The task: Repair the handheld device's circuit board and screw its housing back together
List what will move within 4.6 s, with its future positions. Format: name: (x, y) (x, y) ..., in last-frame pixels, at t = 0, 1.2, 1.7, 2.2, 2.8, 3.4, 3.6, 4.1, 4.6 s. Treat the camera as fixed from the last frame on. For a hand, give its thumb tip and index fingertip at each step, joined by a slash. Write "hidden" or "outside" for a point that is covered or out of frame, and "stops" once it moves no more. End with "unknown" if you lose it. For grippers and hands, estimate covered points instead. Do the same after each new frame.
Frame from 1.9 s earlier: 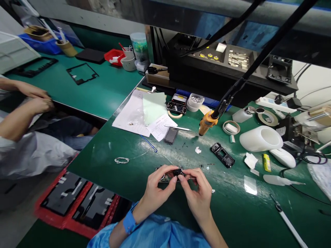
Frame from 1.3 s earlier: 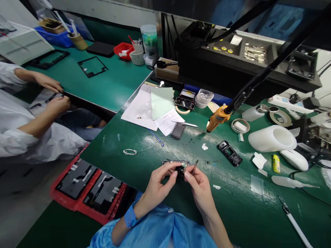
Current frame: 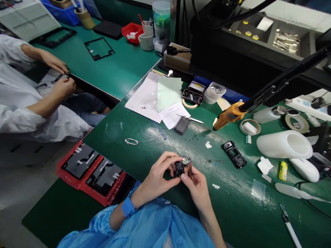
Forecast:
open handheld device with circuit board: (179, 164) (180, 164) (178, 159) (191, 166) (195, 171) (202, 181) (207, 186) (207, 190) (209, 192)
small black plastic module: (179, 168) (176, 166) (176, 160) (184, 166) (188, 173) (191, 180) (194, 182) (193, 185) (195, 186)
metal tweezers: (189, 167) (226, 183) stops
left hand: (179, 173)/(184, 161) (178, 170)/(181, 160) (180, 166)/(179, 154) (185, 169)/(189, 159) (185, 173)/(193, 165) (185, 179)/(194, 174) (186, 182)/(195, 181) (186, 183)/(195, 180) (187, 187)/(194, 186)
right hand: (180, 172)/(180, 173) (193, 172)/(192, 162) (188, 163)/(187, 153) (194, 164)/(193, 152) (195, 166)/(195, 156) (198, 169)/(200, 163) (200, 171)/(202, 166) (201, 173)/(202, 166) (202, 175)/(203, 167)

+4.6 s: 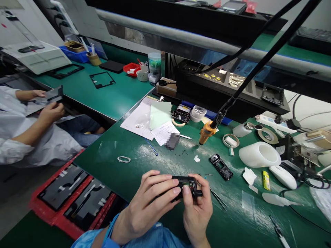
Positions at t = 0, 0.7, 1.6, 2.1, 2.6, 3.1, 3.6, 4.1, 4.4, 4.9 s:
open handheld device with circuit board: (183, 187) (178, 185) (174, 190) (171, 190) (172, 189) (173, 186) (166, 188) (163, 184) (163, 186) (162, 198)
small black plastic module: (178, 192) (173, 190) (170, 195) (169, 194) (170, 194) (171, 189) (169, 188) (166, 181) (164, 179) (172, 178)
left hand: (172, 194)/(177, 191) (172, 193)/(175, 180) (170, 198)/(171, 188) (170, 198)/(170, 184) (172, 196)/(173, 183) (170, 193)/(175, 180) (170, 199)/(168, 171) (159, 174)/(170, 163) (157, 178)/(168, 163) (164, 182)/(173, 170)
right hand: (186, 182)/(187, 176) (183, 182)/(182, 172) (176, 184)/(180, 180) (176, 184)/(179, 176) (179, 183)/(181, 175) (178, 179)/(179, 173) (175, 177)/(174, 171) (170, 186)/(172, 176) (170, 184)/(168, 181) (177, 177)/(181, 171)

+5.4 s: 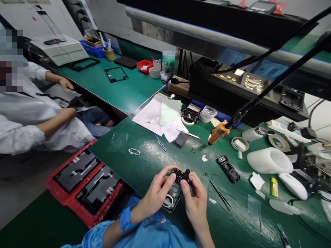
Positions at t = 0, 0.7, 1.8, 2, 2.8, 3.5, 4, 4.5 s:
open handheld device with circuit board: (174, 191) (175, 181) (179, 176) stops
small black plastic module: (180, 176) (186, 180) (189, 178) stops
orange electric screwdriver: (219, 132) (219, 132) (291, 151) (324, 158) (295, 156) (238, 139) (235, 142) (226, 145)
left hand: (175, 173)/(180, 172) (188, 175)/(189, 173) (212, 170)/(209, 172) (212, 167)/(209, 168) (209, 163)/(210, 166) (194, 150)/(191, 154) (190, 149)/(188, 153) (185, 153)/(184, 152)
right hand: (182, 177)/(181, 187) (211, 141)/(222, 132) (288, 138)/(266, 153) (292, 143)/(280, 159) (280, 142)/(260, 158) (231, 127)/(217, 142) (231, 129)/(217, 144) (213, 135)/(212, 146)

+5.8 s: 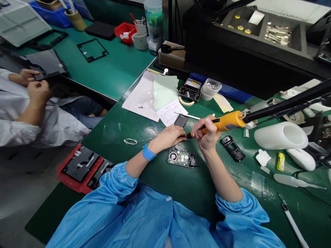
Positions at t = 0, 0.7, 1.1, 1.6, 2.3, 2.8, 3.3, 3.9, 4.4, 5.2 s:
open handheld device with circuit board: (182, 158) (182, 158) (182, 158) (182, 158) (188, 159) (188, 159) (188, 159) (188, 153) stops
orange electric screwdriver: (220, 125) (223, 127) (239, 143) (241, 149) (228, 155) (218, 152) (218, 156) (215, 144) (215, 145) (214, 147)
left hand: (186, 138)/(184, 139) (189, 141)/(186, 142) (192, 148)/(188, 148) (194, 151)/(192, 152) (191, 168)/(186, 165) (192, 168)/(186, 164) (192, 168)/(187, 164) (192, 161)/(187, 159) stops
right hand: (205, 117)/(201, 128) (207, 118)/(205, 131) (221, 131)/(214, 144) (223, 139)/(214, 149) (246, 161)/(206, 153) (230, 153)/(200, 151) (230, 160)/(198, 159) (229, 147)/(194, 146) (232, 149)/(197, 147) (226, 149)/(196, 150)

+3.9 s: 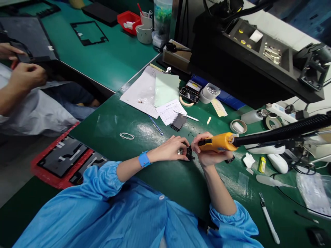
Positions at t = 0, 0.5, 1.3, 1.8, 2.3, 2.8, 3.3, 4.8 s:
orange electric screwdriver: (216, 143) (216, 145) (215, 146) (217, 144) (214, 145) (236, 152) (239, 156) (216, 162)
left hand: (188, 160)/(183, 158) (188, 160)/(183, 157) (188, 160)/(183, 157) (188, 160)/(182, 157) (187, 159)/(182, 157) (189, 156)/(186, 155) (192, 155)/(186, 154) (183, 158)/(189, 147)
right hand: (231, 146)/(195, 144) (233, 148)/(197, 146) (228, 148)/(195, 149) (233, 149)/(196, 143) (230, 149)/(195, 146) (270, 171)/(211, 154) (274, 172)/(214, 157) (234, 170)/(194, 163)

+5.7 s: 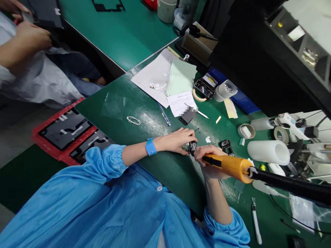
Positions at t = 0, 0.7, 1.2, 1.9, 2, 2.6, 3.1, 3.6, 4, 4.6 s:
open handheld device with circuit board: (187, 147) (189, 149) (187, 147) (188, 149) (187, 148) (187, 150) (188, 158) (187, 154) (187, 150) (179, 142)
small black plastic module: (192, 147) (196, 150) (197, 151) (197, 152) (197, 149) (194, 143) (189, 143) (184, 142) (180, 142) (174, 137)
orange electric screwdriver: (227, 165) (252, 138) (253, 131) (237, 128) stops
black device housing cover: (227, 148) (227, 148) (227, 148) (227, 148) (249, 156) (253, 165) (212, 177) (212, 180) (212, 166) (191, 149)
left hand: (187, 152)/(194, 145) (193, 158)/(200, 144) (192, 132)/(193, 131) (189, 142)/(188, 139) (188, 141)/(188, 139) (183, 145)/(190, 140) (174, 149)/(199, 150) (182, 161)/(194, 147) (180, 157)/(194, 141) (175, 149)/(183, 139)
right hand: (218, 157)/(198, 160) (286, 146)/(232, 133) (284, 133)/(234, 128) (238, 141)/(234, 137) (232, 149)/(235, 146) (246, 163)/(235, 155) (212, 177)/(206, 170) (201, 178)/(212, 170) (200, 169)/(212, 160) (184, 155)/(192, 143)

